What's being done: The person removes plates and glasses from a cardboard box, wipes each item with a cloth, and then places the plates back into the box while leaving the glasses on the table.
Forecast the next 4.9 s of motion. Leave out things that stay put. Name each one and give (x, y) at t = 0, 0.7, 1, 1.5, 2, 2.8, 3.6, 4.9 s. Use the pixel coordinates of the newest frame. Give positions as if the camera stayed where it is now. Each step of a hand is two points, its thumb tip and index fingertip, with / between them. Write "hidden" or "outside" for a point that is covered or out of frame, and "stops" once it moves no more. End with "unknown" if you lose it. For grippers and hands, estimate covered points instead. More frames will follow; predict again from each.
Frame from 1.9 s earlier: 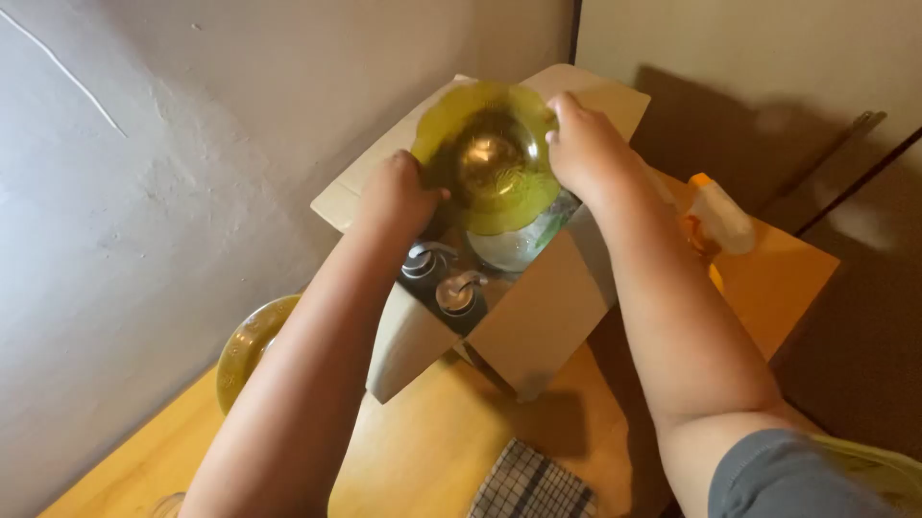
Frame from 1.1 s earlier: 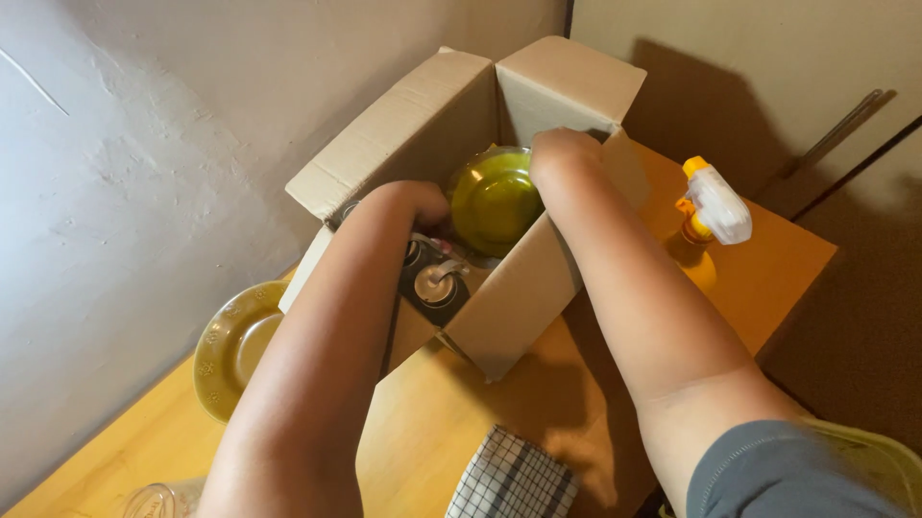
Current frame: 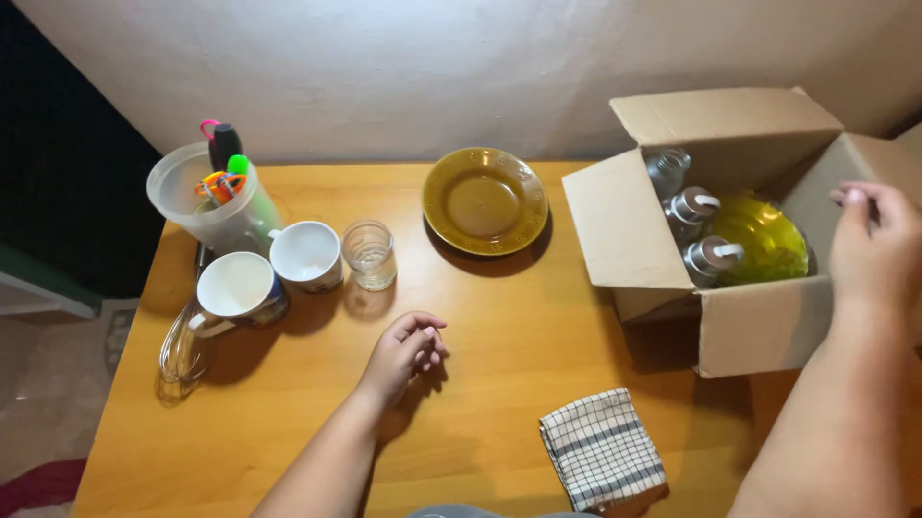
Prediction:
olive-brown plate with flower rim: (486, 201) (486, 201) (473, 197) (448, 257) (462, 351) (447, 335) (436, 348) (439, 345)
checkered cloth: (601, 448) (601, 448) (601, 448) (601, 448) (601, 448) (589, 510) (615, 440) (441, 383)
left hand: (429, 331)/(440, 325) (414, 309)/(429, 301) (413, 306)/(428, 298) (368, 281)/(418, 281) (411, 314)/(425, 315) (378, 323)/(395, 318) (376, 329)/(401, 320) (386, 300)/(415, 299)
right hand: (858, 199)/(849, 190) (470, 251)/(462, 228) (481, 256)/(466, 233) (462, 316)/(444, 307) (486, 448)/(470, 406) outside (592, 488)/(595, 442) (463, 436)/(396, 421)

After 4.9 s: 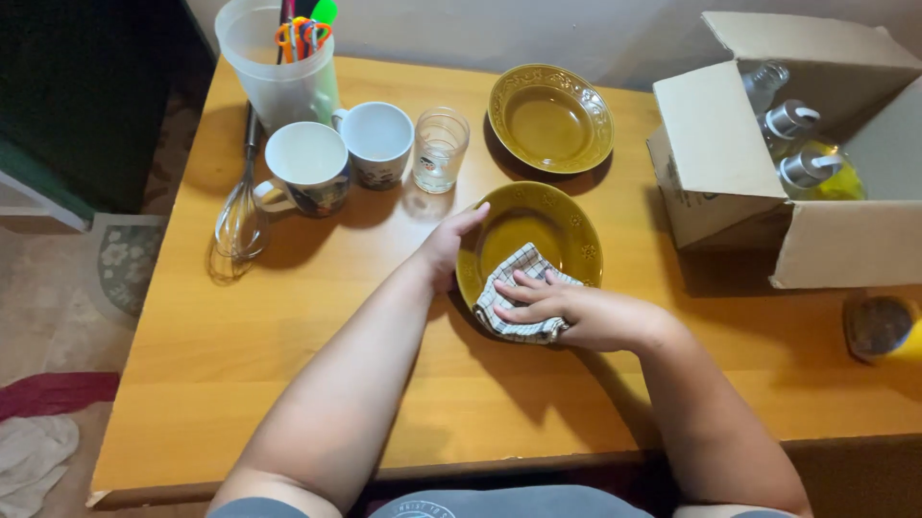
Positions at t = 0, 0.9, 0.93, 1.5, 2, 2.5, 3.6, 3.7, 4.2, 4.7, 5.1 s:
olive-brown plate with flower rim: (529, 256) (550, 261) (548, 257) (530, 251) (562, 263) (558, 269) (556, 273) (561, 270) (560, 267) (570, 263) (581, 274)
checkered cloth: (526, 294) (556, 239) (551, 240) (595, 286) (615, 248) (516, 318) (616, 282) (581, 287) (619, 297) (657, 241) (569, 262)
left hand: (483, 204)/(503, 211) (495, 202)/(522, 209) (492, 203)/(520, 210) (479, 217)/(488, 205) (522, 218)/(535, 220) (515, 222)/(526, 204) (518, 230)/(519, 210) (531, 225)/(532, 206) (515, 229)/(526, 213) (527, 224)/(535, 219) (508, 200)/(528, 213)
right hand: (567, 334)/(500, 314) (513, 288)/(511, 236) (511, 296)/(506, 244) (591, 344)/(561, 300) (552, 292)/(563, 238) (510, 379)/(484, 338) (581, 329)/(564, 273) (552, 334)/(537, 289) (617, 344)/(577, 314) (617, 279)/(608, 226) (542, 313)/(522, 245)

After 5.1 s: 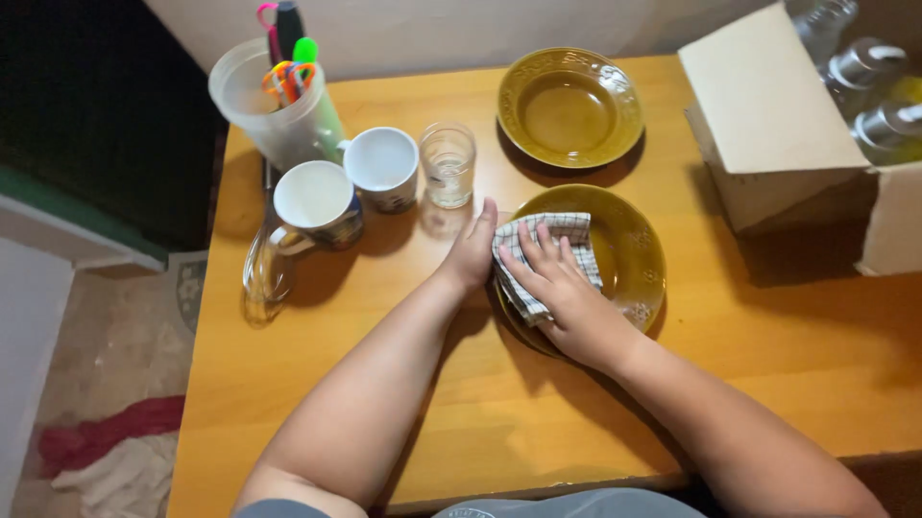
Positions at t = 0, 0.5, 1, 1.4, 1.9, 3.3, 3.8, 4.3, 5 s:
checkered cloth: (547, 265) (591, 253) (644, 229) (547, 286) (635, 280) (671, 277) (595, 272) (584, 325) (636, 243)
left hand: (487, 203)/(517, 212) (514, 228)/(516, 233) (516, 207)/(525, 237) (519, 221)/(521, 231) (515, 227)/(517, 229) (509, 221)/(516, 227) (516, 218)/(524, 228) (522, 226)/(526, 236) (507, 221)/(516, 227)
right hand: (539, 317)/(502, 250) (607, 295)/(552, 260) (624, 274)/(604, 217) (552, 339)/(503, 276) (648, 327)/(598, 300) (687, 323)/(628, 283) (596, 323)/(560, 261) (633, 372)/(555, 330) (627, 297)/(603, 232)

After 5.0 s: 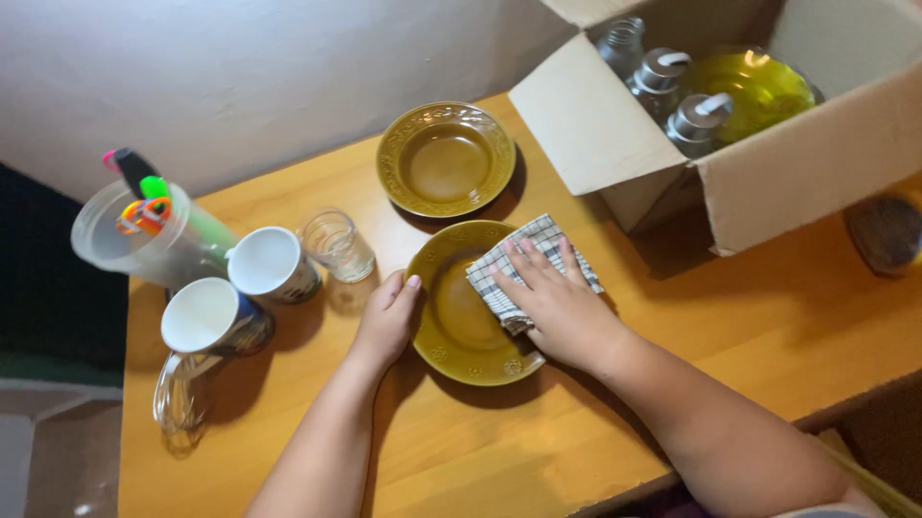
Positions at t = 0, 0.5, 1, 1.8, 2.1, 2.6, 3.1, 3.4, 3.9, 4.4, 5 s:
olive-brown plate with flower rim: (486, 302) (488, 307) (480, 309) (493, 308) (492, 306) (490, 303) (502, 307) (495, 313) (477, 309) (493, 308) (481, 321)
checkered cloth: (530, 272) (453, 317) (509, 270) (450, 331) (479, 349) (547, 273) (469, 334) (480, 371) (543, 283) (474, 308) (526, 339)
left hand: (410, 281)/(423, 282) (405, 275)/(428, 285) (405, 281)/(417, 289) (393, 277)/(434, 279) (425, 295)/(432, 290) (425, 288)/(434, 289) (419, 285)/(434, 297) (429, 299)/(435, 294) (413, 294)/(422, 295) (412, 284)/(426, 295) (415, 304)/(420, 304)
right hand: (538, 325)/(496, 270) (485, 357)/(414, 317) (529, 302)/(479, 269) (478, 374)/(410, 333) (528, 382)/(450, 372) (565, 316)/(517, 274) (506, 377)/(432, 338) (528, 405)/(446, 399) (567, 327)/(520, 285) (496, 355)/(438, 313) (567, 366)/(521, 368)

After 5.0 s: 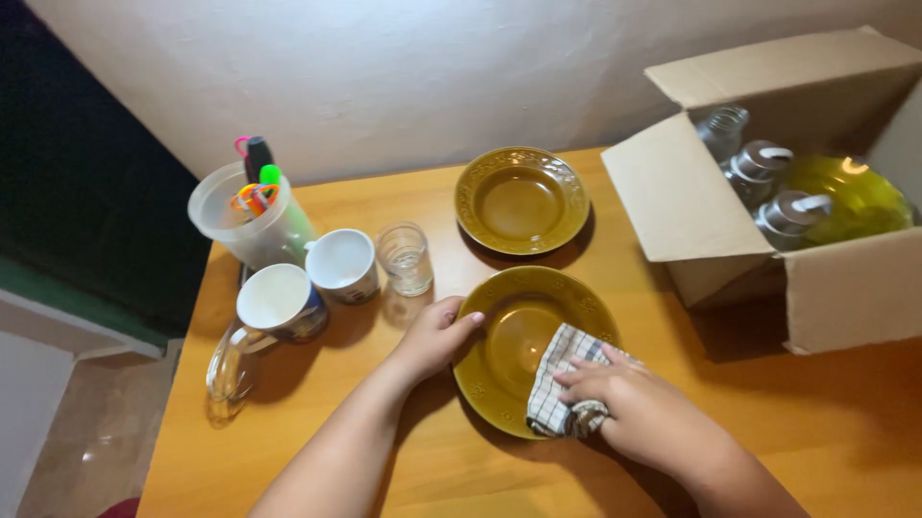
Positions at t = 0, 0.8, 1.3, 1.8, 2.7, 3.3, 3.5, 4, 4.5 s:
checkered cloth: (578, 380) (512, 352) (551, 404) (583, 319) (569, 327) (586, 302) (526, 327) (544, 378) (615, 329)
left hand: (475, 320)/(478, 321) (473, 299)/(485, 312) (481, 319)/(485, 320) (478, 305)/(488, 307) (476, 318)/(488, 312) (478, 311)/(493, 310) (472, 294)/(497, 312) (480, 323)/(491, 314) (493, 311)/(497, 299)
right hand: (616, 417)/(567, 407) (540, 404)/(479, 352) (610, 445)/(535, 434) (590, 378)/(561, 313) (593, 355)/(543, 330) (580, 345)/(548, 288) (538, 372)/(489, 321) (595, 425)/(512, 391) (619, 381)/(588, 324)

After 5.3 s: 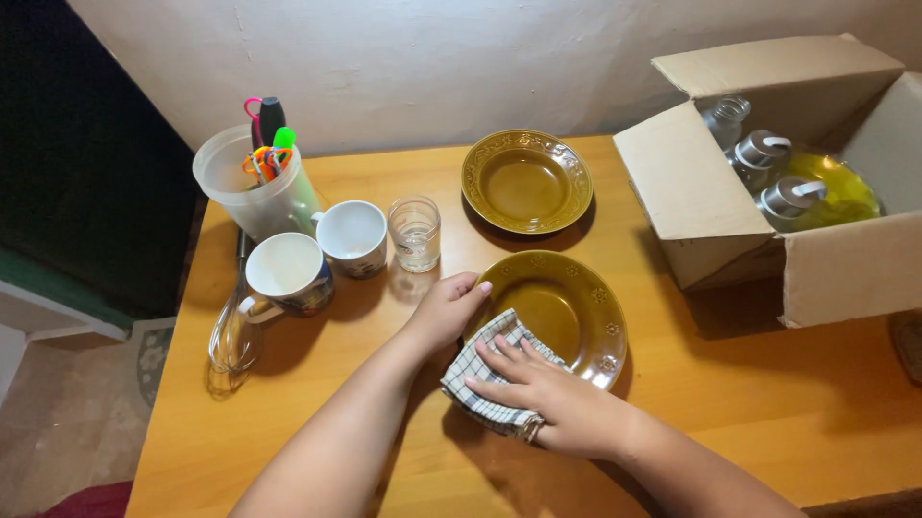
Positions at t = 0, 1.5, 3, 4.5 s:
olive-brown plate with flower rim: (547, 328) (542, 339) (528, 316) (510, 313)
checkered cloth: (498, 373) (499, 376) (664, 312) (649, 320)
left hand: (484, 290)/(492, 292) (485, 305)/(493, 294) (470, 279)/(476, 280) (455, 275)/(461, 273)
right hand: (538, 422)/(468, 383) (540, 426)/(470, 390) (593, 297)/(589, 262) (585, 333)/(580, 279)

